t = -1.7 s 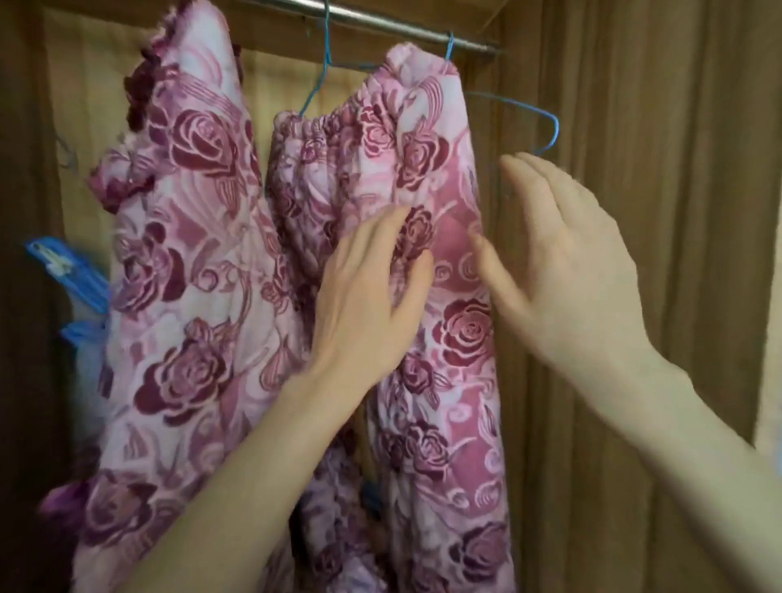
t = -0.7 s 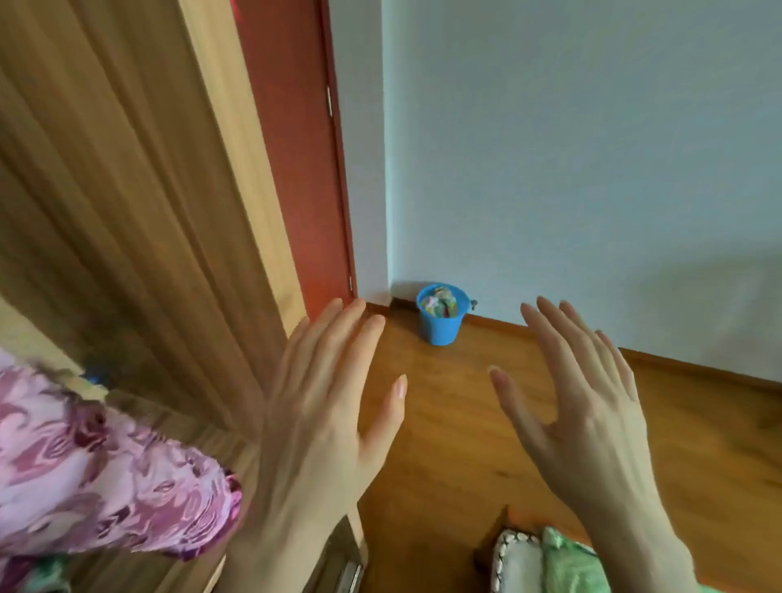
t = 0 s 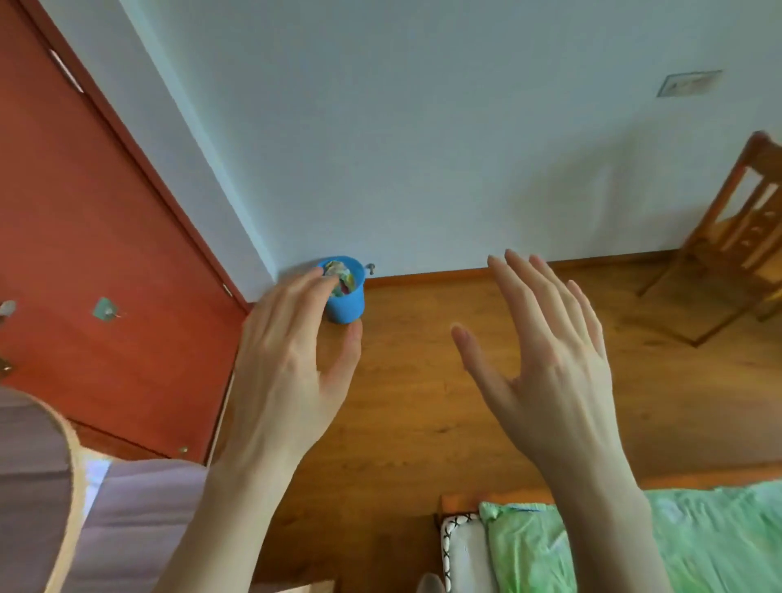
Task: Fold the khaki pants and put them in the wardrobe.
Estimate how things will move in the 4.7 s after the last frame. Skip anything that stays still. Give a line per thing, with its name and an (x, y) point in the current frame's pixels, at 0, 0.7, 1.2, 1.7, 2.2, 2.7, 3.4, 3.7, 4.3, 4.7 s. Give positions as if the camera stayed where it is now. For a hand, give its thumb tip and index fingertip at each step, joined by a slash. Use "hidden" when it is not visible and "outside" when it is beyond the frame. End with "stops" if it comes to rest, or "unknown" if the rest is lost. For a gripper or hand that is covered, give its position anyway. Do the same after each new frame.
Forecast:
left hand: (352, 322)/(331, 280) (485, 171)/(485, 148) (595, 167)/(609, 153) outside outside outside outside outside outside outside
right hand: (466, 323)/(503, 261) (550, 206)/(604, 186) (665, 214)/(737, 214) outside outside outside outside outside outside outside

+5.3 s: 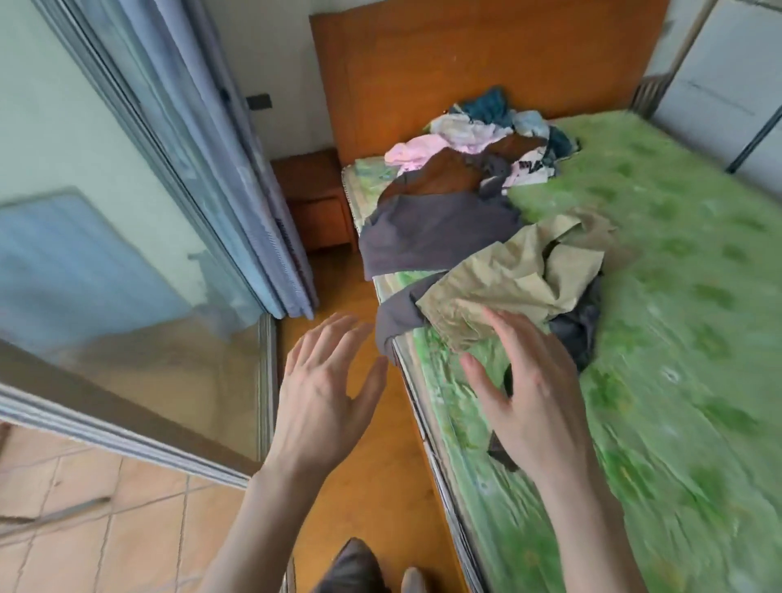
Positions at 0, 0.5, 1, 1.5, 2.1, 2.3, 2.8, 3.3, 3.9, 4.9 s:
khaki pants: (523, 276) (523, 276) (523, 276) (523, 276) (523, 276) (507, 270) (553, 239) (681, 184) outside outside
left hand: (380, 357)/(368, 329) (395, 259)/(396, 248) (409, 252)/(413, 248) (421, 300)/(427, 291) (434, 288)/(429, 284) (434, 259)/(430, 258) (493, 156)/(501, 150) (630, 25)/(638, 22) outside outside
right hand: (469, 352)/(486, 309) (450, 256)/(475, 243) (446, 264)/(460, 258) (435, 302)/(447, 313) (461, 308)/(464, 315) (493, 290)/(490, 303) (605, 245)/(614, 244) outside outside unknown

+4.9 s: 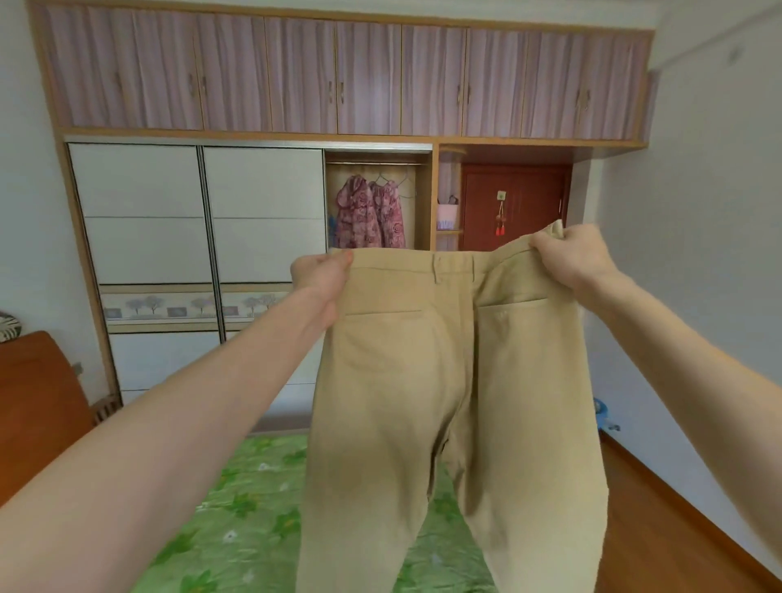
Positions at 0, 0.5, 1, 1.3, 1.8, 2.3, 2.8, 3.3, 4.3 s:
khaki pants: (452, 410) (421, 445) (431, 457) (422, 455) (426, 462) (431, 468) (437, 470) (433, 481) (405, 407)
left hand: (355, 258)/(351, 263) (413, 283)/(406, 307) (415, 322)/(424, 315) (384, 320)/(395, 316) (352, 314)/(365, 308) (398, 347)/(382, 305) (403, 309)/(408, 310) (431, 290)/(406, 322) (385, 314)/(372, 299)
right hand: (535, 238)/(539, 258) (450, 293)/(457, 332) (431, 345)/(422, 308) (490, 334)/(511, 310) (469, 326)/(473, 340) (469, 320)/(466, 310) (501, 316)/(483, 302) (487, 359)/(475, 340) (438, 316)/(450, 304)

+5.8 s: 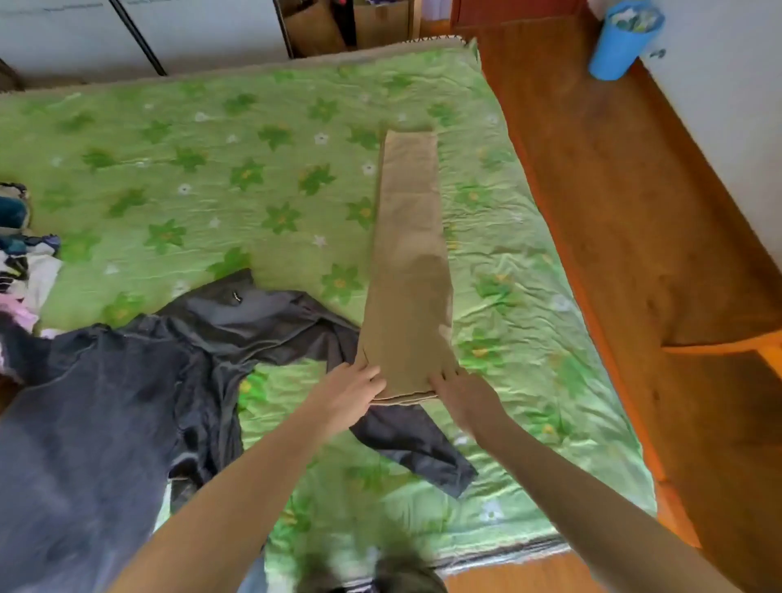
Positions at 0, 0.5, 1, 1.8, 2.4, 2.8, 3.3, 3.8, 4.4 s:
khaki pants: (408, 275) (406, 314) (404, 331) (406, 340) (402, 321) (402, 312) (409, 288) stops
left hand: (364, 398)/(370, 389) (374, 430)/(376, 413) (390, 402)/(390, 371) (361, 421)/(389, 383) (372, 371)/(369, 383) (366, 340)/(360, 355) (366, 314)/(368, 326) (401, 336)/(395, 314) (385, 371)/(398, 336)
right hand: (456, 389)/(441, 383) (419, 432)/(422, 429) (409, 397)/(418, 369) (451, 415)/(427, 385) (441, 391)/(422, 379) (433, 329)/(446, 353) (439, 316)/(445, 324) (415, 339)/(428, 313) (412, 369)/(417, 329)

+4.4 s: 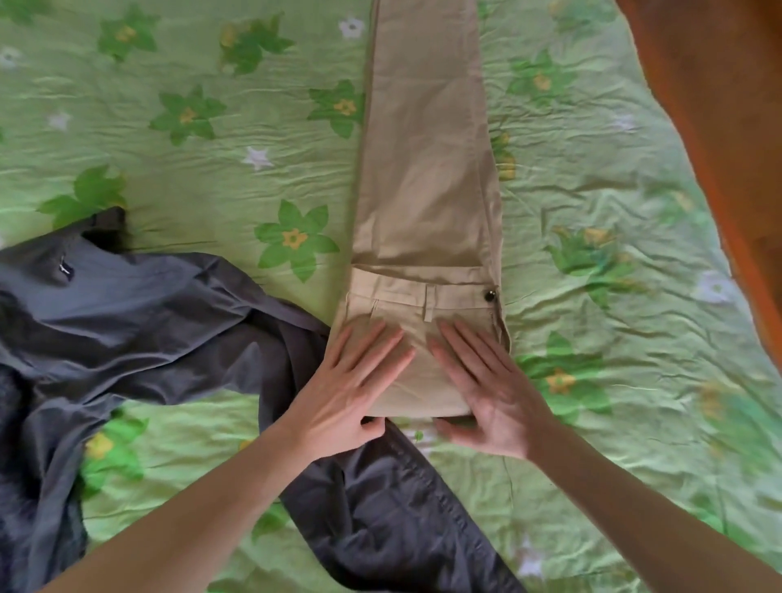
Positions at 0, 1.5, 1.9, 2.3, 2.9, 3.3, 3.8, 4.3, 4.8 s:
khaki pants: (425, 263) (443, 315) (440, 279) (437, 280) (434, 289) (436, 280) (436, 280) (436, 280) (440, 294)
left hand: (378, 411)/(404, 346) (401, 374)/(378, 331) (387, 323)/(382, 307) (387, 332)/(368, 328) (359, 332)/(360, 346) (414, 343)/(402, 295) (417, 367)/(407, 305) (416, 420)/(407, 334) (414, 412)/(409, 350)
right hand: (431, 412)/(442, 335) (543, 401)/(548, 382) (509, 290)/(521, 286) (509, 328)/(526, 318) (465, 337)/(489, 287) (462, 333)/(490, 283) (457, 339)/(463, 292) (489, 421)/(475, 346) (504, 393)/(485, 349)

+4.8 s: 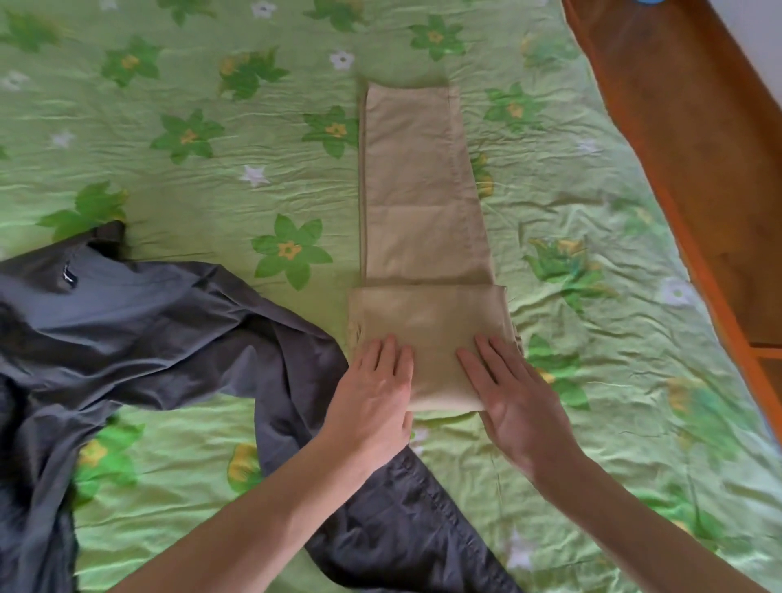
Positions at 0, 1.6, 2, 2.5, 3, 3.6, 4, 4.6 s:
khaki pants: (428, 300) (428, 290) (426, 288) (426, 288) (426, 288) (444, 337) (450, 353) (434, 304)
left hand: (405, 410)/(400, 352) (366, 299)/(365, 308) (395, 325)/(395, 283) (416, 357)/(405, 299) (384, 385)/(405, 321) (405, 412)/(406, 383) (416, 362)/(381, 330) (417, 313)/(386, 317)
right hand: (489, 391)/(470, 350) (489, 271)/(494, 280) (486, 274)/(499, 244) (469, 294)/(481, 258) (464, 388)/(468, 310) (512, 415)/(501, 376) (529, 370)/(548, 321) (479, 315)/(500, 280)

